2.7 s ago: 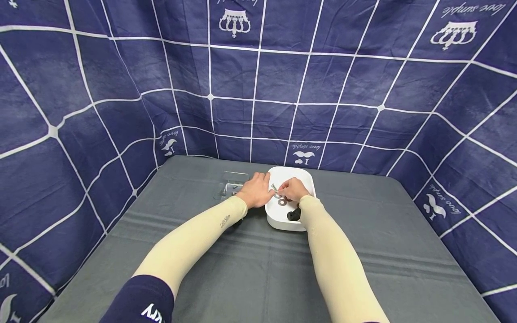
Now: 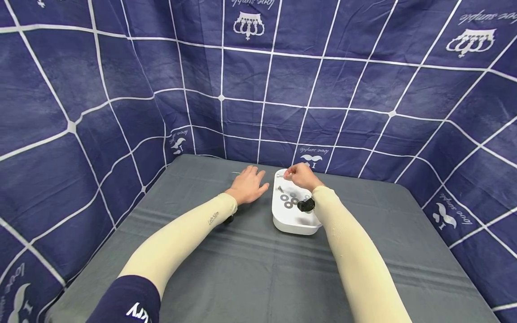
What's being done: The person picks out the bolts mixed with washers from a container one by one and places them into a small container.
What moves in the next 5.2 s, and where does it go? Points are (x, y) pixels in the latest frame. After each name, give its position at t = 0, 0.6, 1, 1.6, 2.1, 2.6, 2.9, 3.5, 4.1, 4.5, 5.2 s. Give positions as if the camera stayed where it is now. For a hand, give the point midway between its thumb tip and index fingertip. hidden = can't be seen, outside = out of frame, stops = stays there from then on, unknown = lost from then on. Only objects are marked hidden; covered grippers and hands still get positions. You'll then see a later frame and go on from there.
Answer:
long silver bolt: (280, 176) (270, 175) (264, 175) (257, 174) (251, 176) (245, 178) (241, 181) (236, 185) (237, 187) stops
left hand: (263, 178) (249, 177) (241, 178) (233, 179) (227, 180) stops
right hand: (283, 179) (273, 177) (268, 177) (260, 177) (254, 178) (246, 179) (241, 181) (238, 187) (236, 187) (238, 183) (252, 180)

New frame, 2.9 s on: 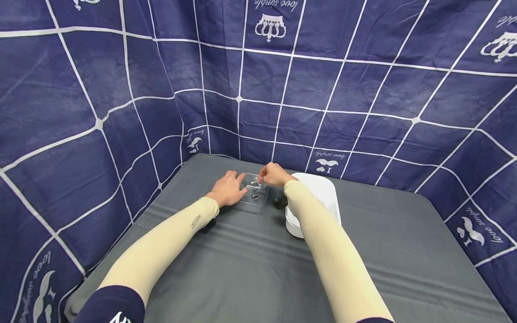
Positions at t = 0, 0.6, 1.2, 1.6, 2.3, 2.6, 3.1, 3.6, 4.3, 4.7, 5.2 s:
left hand: (242, 181) (242, 181) (242, 182) (242, 182) (243, 180) (246, 179) (253, 178) (262, 178) (276, 180) (285, 183) (291, 187)
right hand: (256, 182) (252, 188) (251, 188) (253, 185) (267, 182) (276, 182) (286, 182) (295, 185) (301, 191) stops

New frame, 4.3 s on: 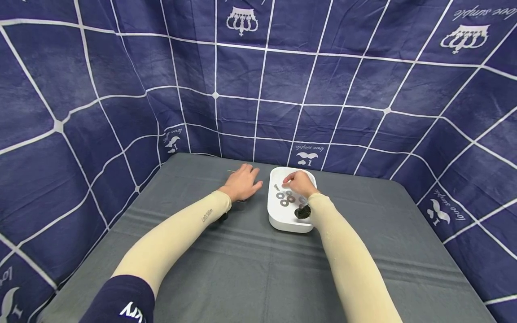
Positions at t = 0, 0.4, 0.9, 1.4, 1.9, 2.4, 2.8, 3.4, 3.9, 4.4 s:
left hand: (257, 176) (265, 178) (272, 182) stops

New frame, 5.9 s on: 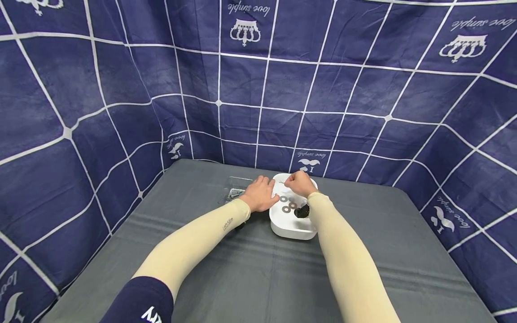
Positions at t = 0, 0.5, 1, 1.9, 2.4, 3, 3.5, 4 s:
medium silver bolt: (282, 183) (280, 178) (277, 176) (266, 175) (258, 175) (251, 177) (247, 177) (242, 179)
left hand: (273, 188) (273, 188) (267, 185) (247, 181) (238, 181) (230, 182) (227, 183) (226, 184)
right hand: (285, 186) (282, 182) (280, 180) (268, 178) (260, 179) (253, 180) (250, 180) (242, 182)

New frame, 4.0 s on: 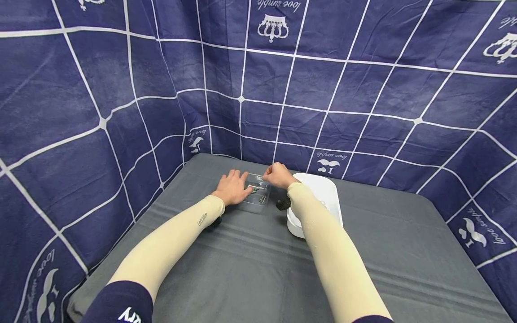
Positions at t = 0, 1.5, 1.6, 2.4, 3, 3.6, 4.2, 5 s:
left hand: (245, 180) (246, 180) (247, 180) (253, 180) (262, 178) (279, 181) (291, 184) (292, 185)
right hand: (261, 179) (267, 178) (269, 178) (286, 180) (296, 183) (299, 190) (299, 193) (295, 193)

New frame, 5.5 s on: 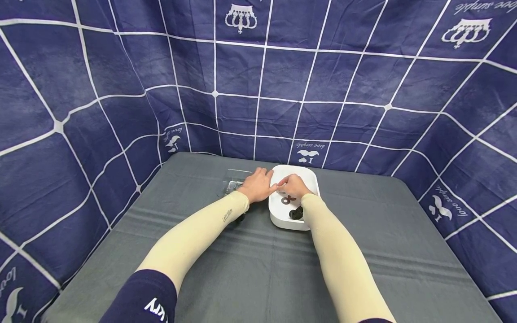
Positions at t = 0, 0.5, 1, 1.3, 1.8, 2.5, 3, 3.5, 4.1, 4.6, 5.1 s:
short silver bolt: hidden hidden hidden hidden hidden (281, 185) (282, 179) (278, 173) (265, 168) (255, 169) (245, 169)
left hand: (271, 178) (271, 180) (271, 180) (271, 179) (271, 180) (271, 179) (271, 178) (264, 175) (242, 172) (233, 173) (225, 173)
right hand: (275, 189) (274, 191) (275, 191) (276, 191) (277, 191) (282, 188) (283, 182) (280, 176) (267, 173) (257, 172) (248, 173)

